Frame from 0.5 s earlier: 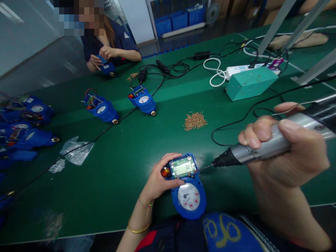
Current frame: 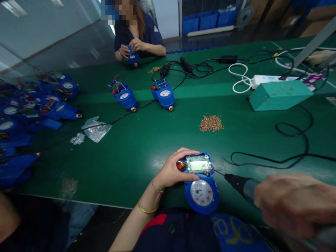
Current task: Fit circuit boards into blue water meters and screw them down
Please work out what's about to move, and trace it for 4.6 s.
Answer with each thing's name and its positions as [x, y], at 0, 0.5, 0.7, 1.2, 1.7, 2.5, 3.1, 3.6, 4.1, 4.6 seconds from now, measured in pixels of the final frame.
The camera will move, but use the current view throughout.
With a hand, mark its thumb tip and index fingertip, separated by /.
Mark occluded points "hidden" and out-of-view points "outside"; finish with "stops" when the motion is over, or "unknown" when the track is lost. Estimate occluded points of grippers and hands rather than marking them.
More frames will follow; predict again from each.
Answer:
electric screwdriver: [305, 162] [308, 178] [332, 155] [239, 146] [242, 148] stops
left hand: [202, 182]/[200, 154] [202, 183]/[201, 155] [201, 180]/[201, 154] [201, 180]/[197, 151] [202, 182]/[198, 154] [203, 183]/[190, 147] [201, 184]/[194, 156] stops

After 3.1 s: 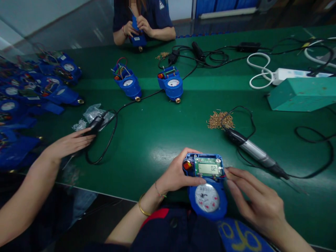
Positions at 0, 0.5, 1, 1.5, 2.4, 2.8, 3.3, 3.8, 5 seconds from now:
left hand: [209, 187]/[202, 156] [208, 186]/[201, 156] [207, 186]/[200, 155] [207, 185]/[200, 155] [207, 185]/[200, 155] [207, 185]/[200, 155] [208, 185]/[200, 156] [207, 185]/[200, 156] [207, 197]/[195, 151]
right hand: [230, 183]/[224, 176] [226, 176]/[226, 180] [233, 183]/[226, 179] [234, 183]/[226, 179] [219, 172]/[225, 180] [227, 173]/[225, 172] [226, 182]/[221, 175] [224, 181]/[220, 176] [227, 172]/[230, 167]

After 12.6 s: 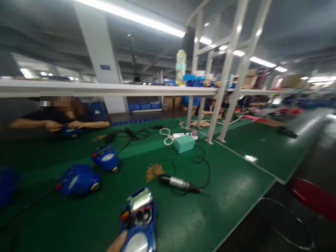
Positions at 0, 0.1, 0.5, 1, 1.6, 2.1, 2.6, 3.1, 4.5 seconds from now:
blue water meter: hidden [144, 240] [144, 249] [139, 245] [140, 244] [140, 243] [140, 242] [138, 241] [142, 242]

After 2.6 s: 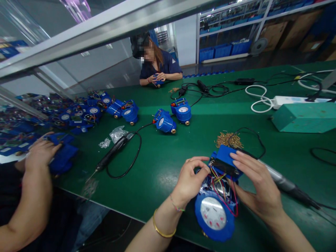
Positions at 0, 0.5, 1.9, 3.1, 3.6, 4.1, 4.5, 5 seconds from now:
left hand: [209, 169]/[211, 174] [213, 178]/[209, 175] [214, 173]/[219, 175] [215, 172]/[217, 173] [216, 174]/[221, 175] [214, 169]/[219, 173] [212, 169]/[216, 174] [214, 173]/[218, 177]
right hand: [231, 176]/[234, 163] [229, 175]/[235, 163] [231, 178]/[239, 169] [233, 179]/[238, 171] [232, 179]/[239, 171] [233, 181]/[233, 176] [234, 178]/[240, 167] [233, 178]/[247, 165]

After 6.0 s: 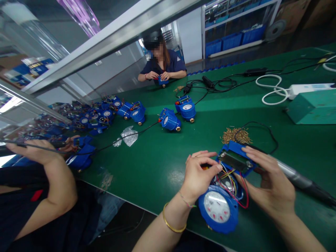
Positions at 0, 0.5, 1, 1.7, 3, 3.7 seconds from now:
blue water meter: [220, 193] [221, 193] [221, 194] [221, 194] [214, 192] [214, 192]
left hand: [222, 168]/[223, 169] [220, 168]/[223, 169] [218, 166]/[220, 172] [219, 167]/[220, 170] [217, 169]/[208, 148] [218, 171]/[205, 148]
right hand: [235, 172]/[247, 155] [234, 173]/[247, 155] [234, 174]/[249, 157] [236, 175]/[247, 156] [226, 171]/[225, 165] [223, 175]/[218, 169]

